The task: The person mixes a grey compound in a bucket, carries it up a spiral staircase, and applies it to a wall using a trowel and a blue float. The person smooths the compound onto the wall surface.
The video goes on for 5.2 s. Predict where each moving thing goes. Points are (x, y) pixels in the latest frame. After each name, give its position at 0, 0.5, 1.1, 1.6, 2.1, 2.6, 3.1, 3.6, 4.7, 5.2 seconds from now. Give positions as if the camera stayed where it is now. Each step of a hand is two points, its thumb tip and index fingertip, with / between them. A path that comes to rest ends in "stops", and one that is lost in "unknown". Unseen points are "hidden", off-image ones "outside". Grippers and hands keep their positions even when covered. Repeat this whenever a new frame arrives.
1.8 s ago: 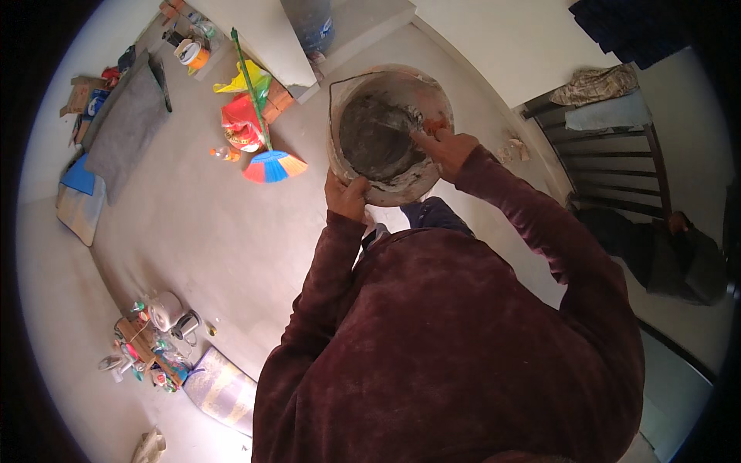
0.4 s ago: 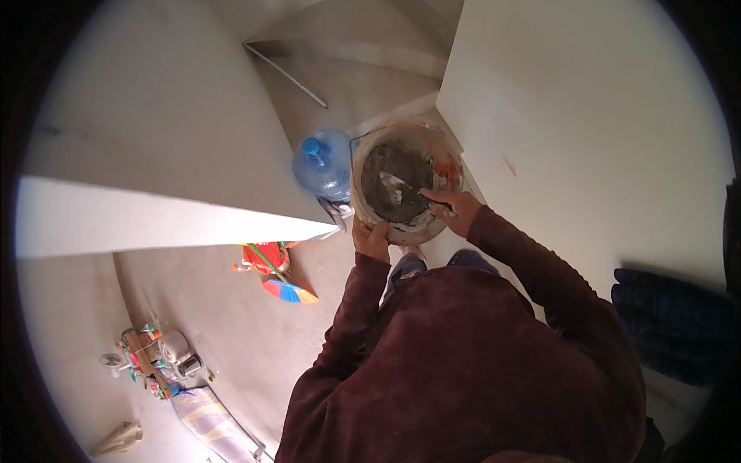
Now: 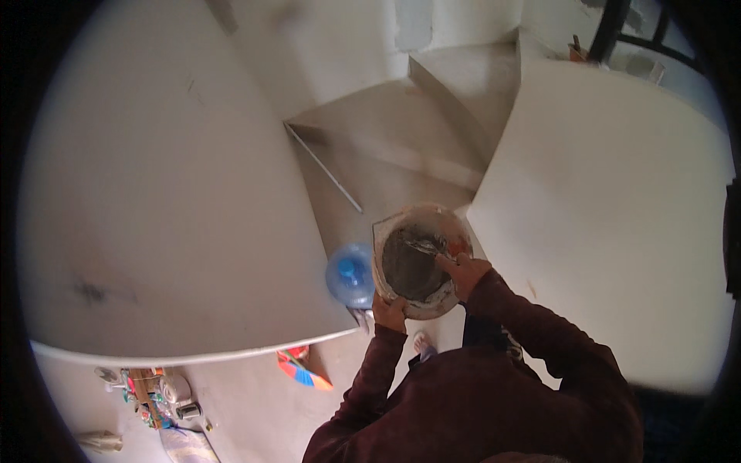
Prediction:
plaster-coated bucket: (423, 262) (403, 163) (414, 90) (379, 58) (385, 50) (383, 46) (391, 26) (394, 27) (411, 7) (449, 0)
trowel with black and yellow handle: (440, 253) (410, 186) (428, 103) (388, 53) (384, 52) (389, 58) (406, 49) (414, 39) (441, 15) (454, 1)
left hand: (402, 300)/(392, 280) (388, 197)/(377, 183) (401, 116)/(390, 108) (356, 78)/(353, 73) (347, 71)/(350, 65) (348, 62)/(351, 60) (347, 44)/(351, 37) (353, 49)/(356, 38) (372, 17)/(380, 13) (406, 0)/(415, 0)
right hand: (456, 281)/(444, 255) (421, 198)/(407, 191) (442, 112)/(426, 103) (411, 64)/(395, 52) (402, 59)/(387, 52) (406, 61)/(390, 59) (405, 50)/(405, 54) (414, 45)/(416, 43) (439, 29)/(444, 18) (455, 4)/(460, 2)

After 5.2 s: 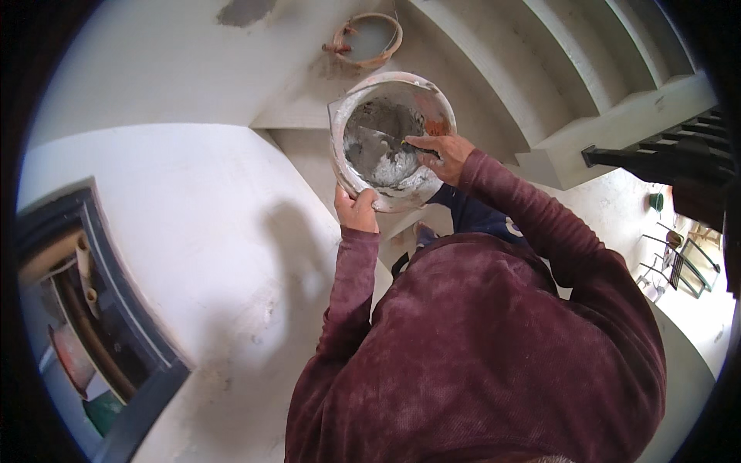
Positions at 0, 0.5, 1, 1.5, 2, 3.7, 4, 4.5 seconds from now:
plaster-coated bucket: (393, 141) (392, 116) (374, 104) (364, 101) (394, 92) (408, 65) (402, 58) (407, 59)
trowel with black and yellow handle: (405, 145) (408, 144) (382, 128) (385, 106) (404, 108) (394, 56) (400, 67) (418, 67)
left hand: (371, 193)/(359, 171) (364, 172)/(352, 149) (336, 148)/(331, 125) (327, 146)/(322, 123) (348, 130)/(344, 106) (360, 94)/(357, 72) (352, 88)/(350, 69) (360, 89)/(358, 70)
right hand: (423, 159)/(410, 139) (423, 159)/(412, 141) (390, 142)/(388, 128) (411, 131)/(395, 107) (431, 127)/(404, 107) (401, 78)/(397, 53) (422, 92)/(403, 70) (444, 96)/(427, 70)

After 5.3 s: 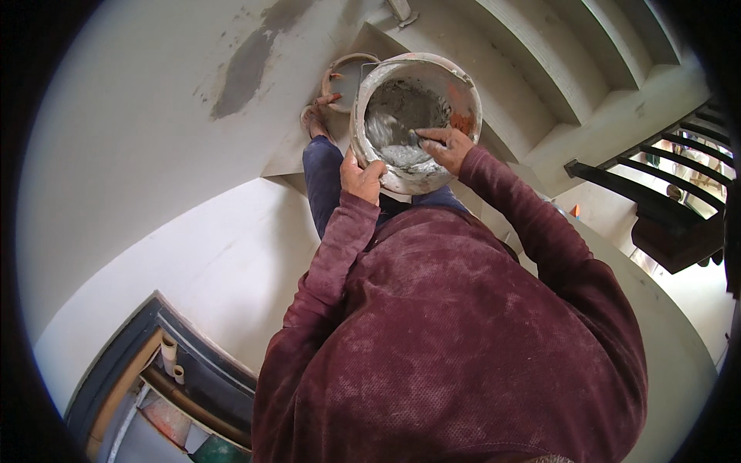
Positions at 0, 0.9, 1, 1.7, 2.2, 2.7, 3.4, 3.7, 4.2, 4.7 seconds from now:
plaster-coated bucket: (416, 123) (408, 124) (410, 124) (404, 105) (426, 73) (429, 52) stops
trowel with black and yellow handle: (415, 135) (410, 101) (418, 111) (415, 121) (433, 70) (427, 54) (437, 51) (441, 59) (443, 52) (444, 67)
left hand: (381, 164)/(373, 142) (377, 161)/(369, 142) (377, 159)/(369, 139) (374, 140)/(364, 119) (396, 92)/(391, 84) (407, 66)/(400, 56) (406, 56)/(407, 62) stops
right hand: (427, 144)/(420, 132) (442, 130)/(420, 104) (447, 134)/(424, 108) (430, 130)/(421, 115) (443, 89)/(436, 74) (437, 69)/(429, 61) (443, 55)/(440, 51) (444, 60)/(443, 56) (446, 59)/(443, 53) (456, 71)/(444, 66)

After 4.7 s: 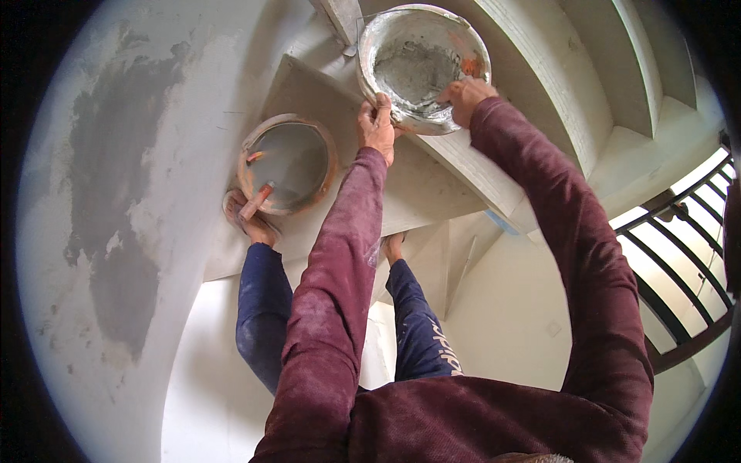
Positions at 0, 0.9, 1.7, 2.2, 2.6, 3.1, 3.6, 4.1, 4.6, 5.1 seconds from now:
plaster-coated bucket: (423, 69) (447, 79) stops
left hand: (382, 93)/(386, 95) (367, 311)/(344, 284) outside outside outside outside outside outside outside outside
right hand: (458, 112)/(440, 99) (464, 105)/(460, 98) (294, 260)/(277, 251) (213, 364)/(203, 355) (217, 367)/(208, 357) (215, 368)/(205, 357) (215, 368)/(206, 357) (213, 370)/(205, 359) (196, 376)/(188, 364) (178, 342)/(169, 328)

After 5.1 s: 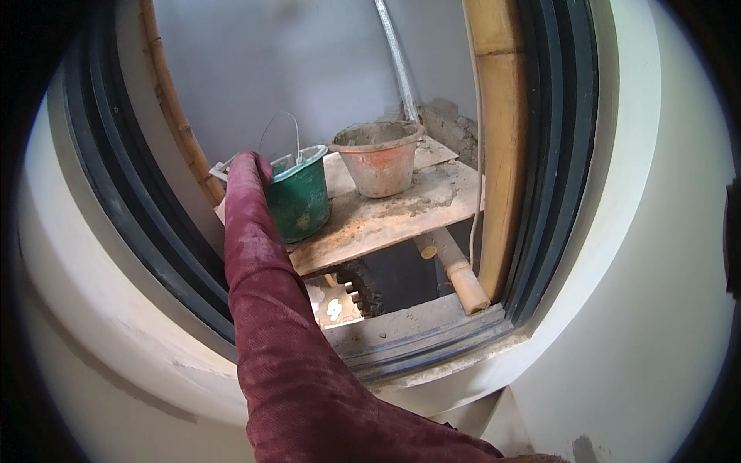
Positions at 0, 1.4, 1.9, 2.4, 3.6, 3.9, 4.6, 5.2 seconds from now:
blue plastic float: hidden (255, 117) (318, 123) (551, 457) outside outside outside outside
left hand: (258, 184)/(258, 185) (225, 114)/(221, 114) (282, 130)/(285, 126) (541, 440)/(544, 435) outside outside outside outside
right hand: (538, 408)/(542, 402) (506, 450)/(508, 447) outside outside outside outside outside outside

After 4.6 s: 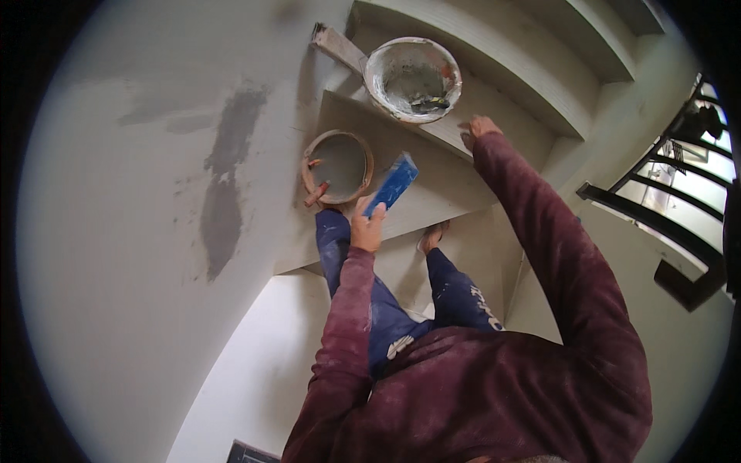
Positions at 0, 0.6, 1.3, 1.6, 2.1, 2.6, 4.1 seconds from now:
trowel with black and yellow handle: (431, 104) (431, 104) (435, 102) (436, 103) (422, 96) (430, 86) (449, 106)
blue plastic float: (391, 186) (403, 137) (391, 91) (399, 96) (382, 94) (384, 94) (398, 104)
left hand: (383, 208)/(384, 196) (394, 157)/(394, 140) (390, 104)/(380, 105) (395, 110)/(385, 110) (381, 108)/(380, 112) (382, 107)/(386, 114) (385, 113)/(390, 111)
right hand: (465, 136)/(462, 127) (457, 104)/(453, 100) (443, 112)/(443, 102) (446, 112)/(443, 102) (435, 99)/(432, 96) (435, 87)/(437, 89) (470, 128)/(464, 116)

